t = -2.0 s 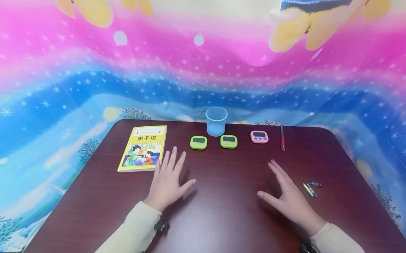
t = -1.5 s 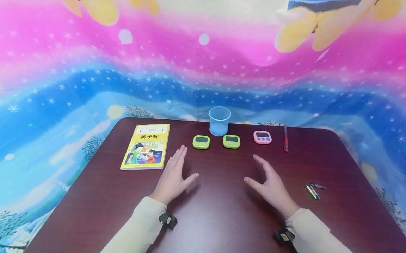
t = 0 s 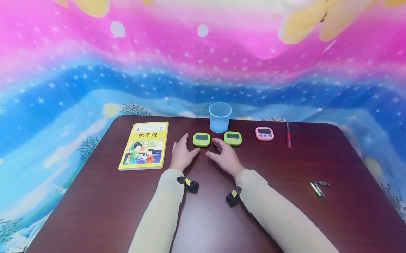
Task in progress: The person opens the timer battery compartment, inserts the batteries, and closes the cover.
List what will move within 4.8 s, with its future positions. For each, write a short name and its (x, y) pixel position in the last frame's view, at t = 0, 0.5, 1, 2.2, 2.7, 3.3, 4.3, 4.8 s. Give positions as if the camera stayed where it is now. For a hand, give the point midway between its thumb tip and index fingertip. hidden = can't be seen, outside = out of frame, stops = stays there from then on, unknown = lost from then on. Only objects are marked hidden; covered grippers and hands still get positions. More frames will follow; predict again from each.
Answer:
green digital timer: (202, 139) (201, 140) (205, 146) (228, 171) (237, 182) (238, 184) (241, 185) (242, 185)
left hand: (195, 141) (198, 141) (201, 148) (224, 172) (232, 183) (234, 187) (239, 190) (241, 185)
right hand: (212, 146) (209, 142) (213, 146) (236, 174) (245, 184) (247, 185) (243, 185) (243, 186)

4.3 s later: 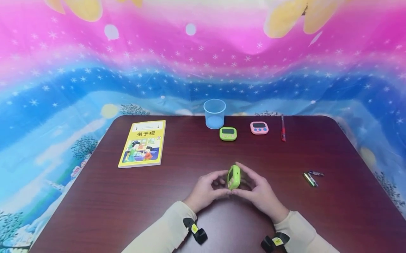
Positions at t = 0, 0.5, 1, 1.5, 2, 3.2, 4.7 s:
green digital timer: (234, 177) (235, 177) (234, 177) (233, 175) (233, 174) (231, 169) (236, 179)
green battery cover: hidden hidden hidden hidden hidden (233, 176) (244, 179)
left hand: (233, 183) (234, 177) (239, 177) (238, 175) (234, 174) (229, 171) (238, 179)
right hand: (236, 178) (236, 179) (235, 179) (234, 181) (237, 179) (241, 172) (243, 171)

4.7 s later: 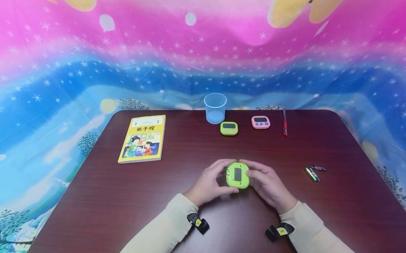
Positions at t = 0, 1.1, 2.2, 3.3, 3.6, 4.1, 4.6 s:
green digital timer: (238, 175) (238, 179) (233, 173) (236, 175) (234, 176) (228, 173) (228, 172)
green battery cover: (246, 175) (239, 170) (234, 165) (236, 162) (238, 161) (256, 166) (256, 166)
left hand: (239, 175) (236, 173) (232, 166) (235, 174) (234, 174) (228, 173) (227, 171)
right hand: (245, 167) (242, 172) (236, 168) (242, 165) (246, 164) (261, 169) (264, 170)

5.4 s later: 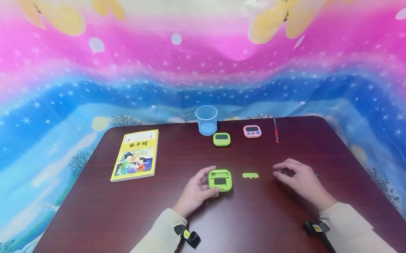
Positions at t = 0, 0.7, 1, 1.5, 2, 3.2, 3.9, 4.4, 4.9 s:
black battery: (310, 173) (309, 174) (309, 172) (293, 163) (259, 172) (219, 175) stops
right hand: (277, 172) (314, 175) (314, 175) (296, 164) (259, 175) (231, 173) stops

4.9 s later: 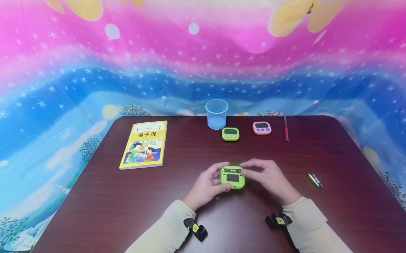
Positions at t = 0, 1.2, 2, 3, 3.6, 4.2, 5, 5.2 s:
green battery cover: hidden (258, 171) (251, 165) (238, 171) (235, 172) (231, 165) stops
left hand: (233, 175) (232, 174) (232, 174) (235, 177) (235, 177) (230, 168) stops
right hand: (243, 170) (264, 171) (259, 168) (246, 171) (242, 171) (237, 167) (235, 170) (235, 170)

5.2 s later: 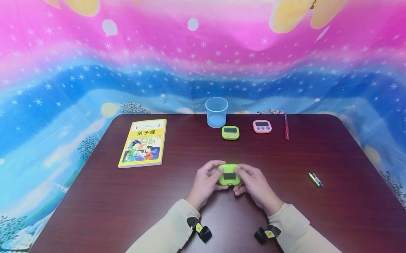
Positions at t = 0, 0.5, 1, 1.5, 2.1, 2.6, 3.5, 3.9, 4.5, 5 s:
green digital timer: (230, 174) (229, 174) (230, 170) (230, 173) (230, 172) (225, 160) (200, 138) (198, 134) stops
left hand: (227, 167) (226, 165) (224, 167) (227, 171) (228, 172) (221, 160) (198, 141) (196, 137) stops
right hand: (235, 170) (235, 169) (234, 170) (233, 173) (238, 173) (232, 161) (208, 137) (206, 131) stops

